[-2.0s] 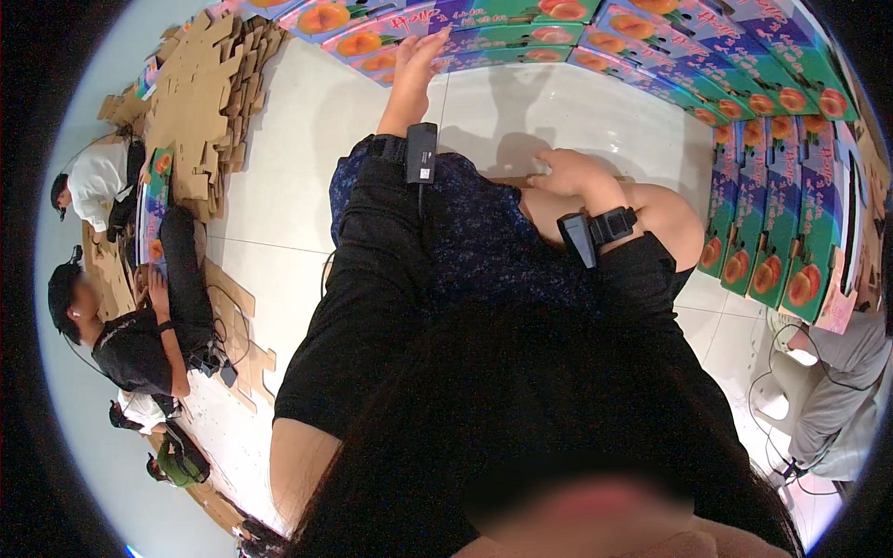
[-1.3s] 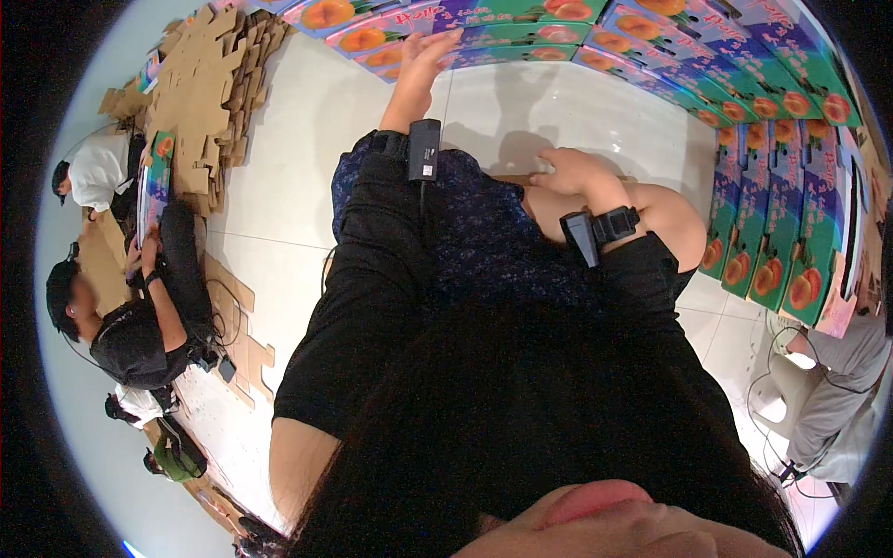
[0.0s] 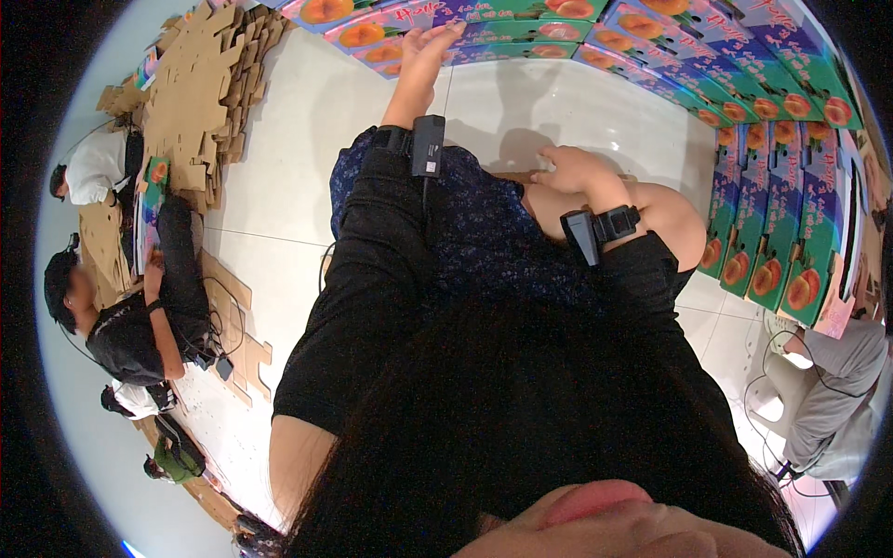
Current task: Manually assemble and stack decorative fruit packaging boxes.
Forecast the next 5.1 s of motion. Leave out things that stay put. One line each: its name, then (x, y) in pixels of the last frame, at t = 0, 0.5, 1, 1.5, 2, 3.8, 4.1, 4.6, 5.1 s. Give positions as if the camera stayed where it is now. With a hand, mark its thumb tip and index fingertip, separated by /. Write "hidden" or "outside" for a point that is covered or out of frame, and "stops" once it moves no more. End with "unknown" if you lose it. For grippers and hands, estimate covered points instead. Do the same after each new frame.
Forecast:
left hand: (460, 30)/(422, 27) (459, 36)/(422, 27) (456, 40)/(421, 27) (438, 38)/(409, 34) (455, 30)/(399, 4) (450, 32)/(403, 3) (431, 14)/(381, 1) outside outside

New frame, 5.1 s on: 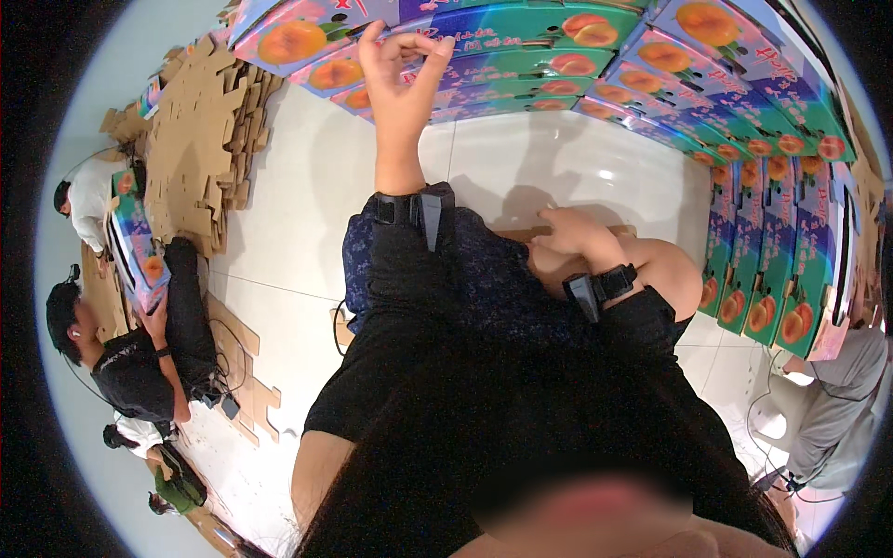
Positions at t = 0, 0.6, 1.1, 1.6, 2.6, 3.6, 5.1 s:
colorful peach gift box: (137, 244) (137, 244) (137, 244) (137, 244) (286, 207) (298, 215) (203, 317)
left hand: (446, 47)/(381, 20) (470, 56)/(381, 18) (478, 60)/(383, 20) (280, 128)/(274, 140) (325, 199)/(291, 168) (333, 193)/(305, 180) (238, 223)/(195, 238)

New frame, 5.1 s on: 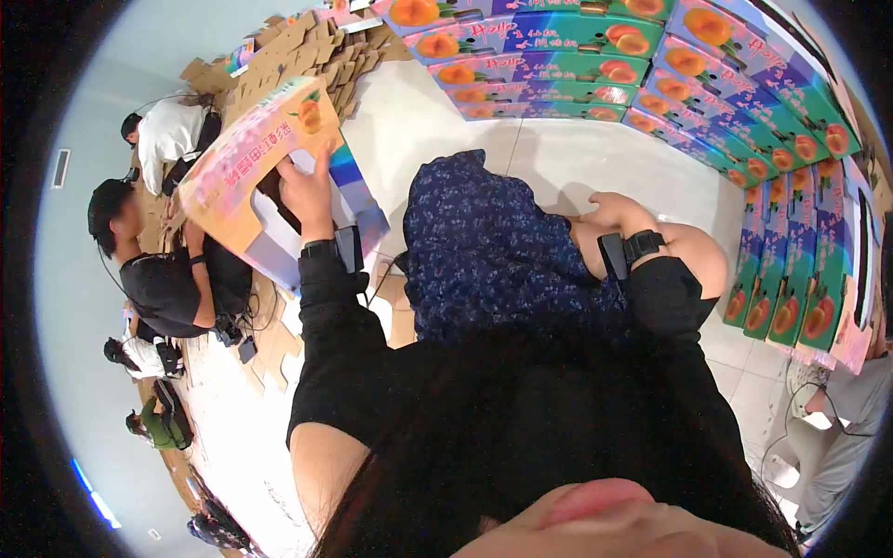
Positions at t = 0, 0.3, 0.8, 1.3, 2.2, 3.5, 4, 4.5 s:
colorful peach gift box: (282, 184) (271, 153) (462, 155) (469, 160) hidden (873, 254) (864, 268) (864, 268)
left hand: (327, 144)/(285, 146) (356, 140)/(319, 121) (532, 265)/(539, 204) (523, 255)/(545, 186) (480, 202)/(485, 199) (498, 208)/(495, 208) (530, 191)/(525, 189) (569, 185)/(565, 166)
right hand: (579, 221)/(590, 203) (584, 215)/(589, 193) (648, 210)/(597, 158) (608, 193)/(589, 147) unknown

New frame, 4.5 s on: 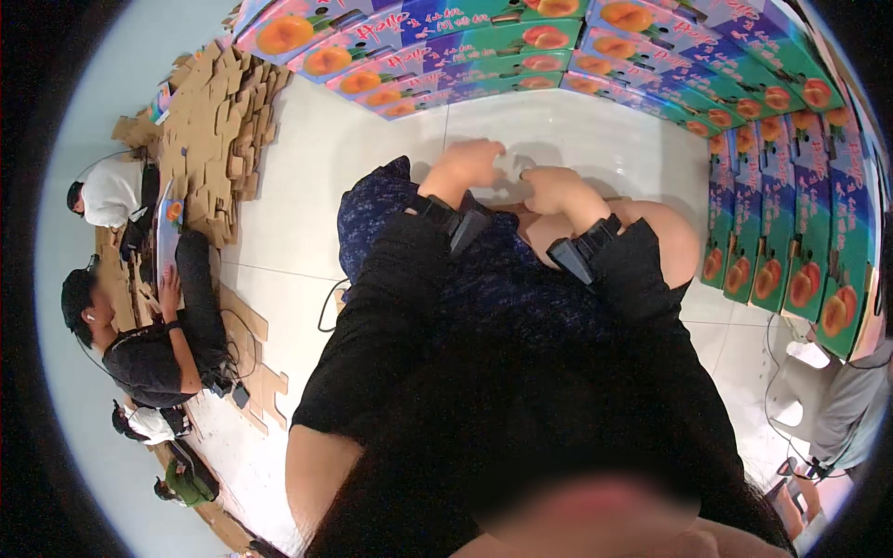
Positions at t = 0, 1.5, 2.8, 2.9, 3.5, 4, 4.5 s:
left hand: (510, 172)/(503, 150) (460, 85)/(434, 59) (462, 84)/(405, 76) (464, 83)/(405, 75) (464, 83)/(415, 76) (468, 87)/(419, 78) (462, 94)/(445, 88)

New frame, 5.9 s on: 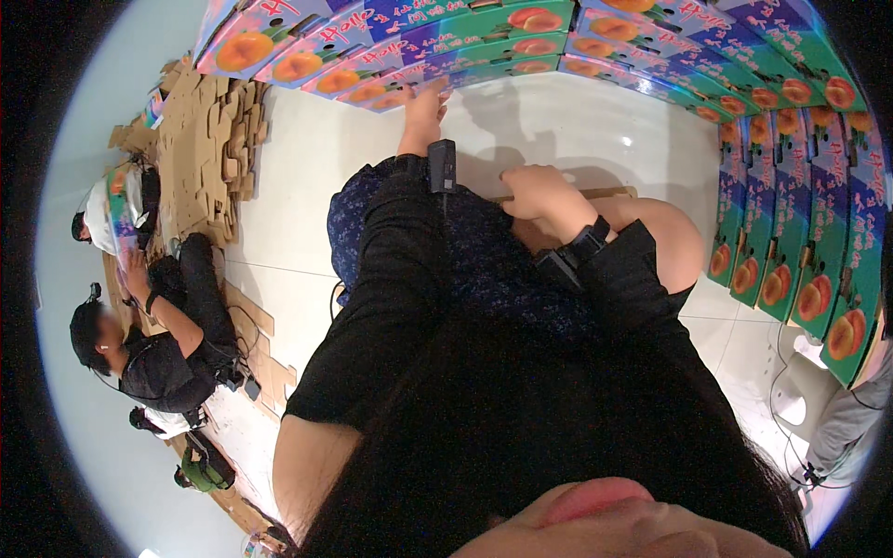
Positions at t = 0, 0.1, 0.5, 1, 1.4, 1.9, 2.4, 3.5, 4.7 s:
left hand: (445, 79)/(420, 78) (443, 77)/(421, 78) (418, 66)/(365, 71) (413, 62)/(355, 51) (429, 75)/(357, 50) (421, 77)/(359, 53) (433, 81)/(362, 55) (484, 185)/(480, 131) (502, 185)/(500, 173)
right hand: (510, 205)/(514, 189) (511, 204)/(515, 188) (513, 208)/(514, 185) (513, 206)/(514, 194) (515, 208)/(515, 193) (514, 208)/(514, 192) (521, 184)/(512, 163) (535, 193)/(552, 121) (533, 187)/(530, 156)

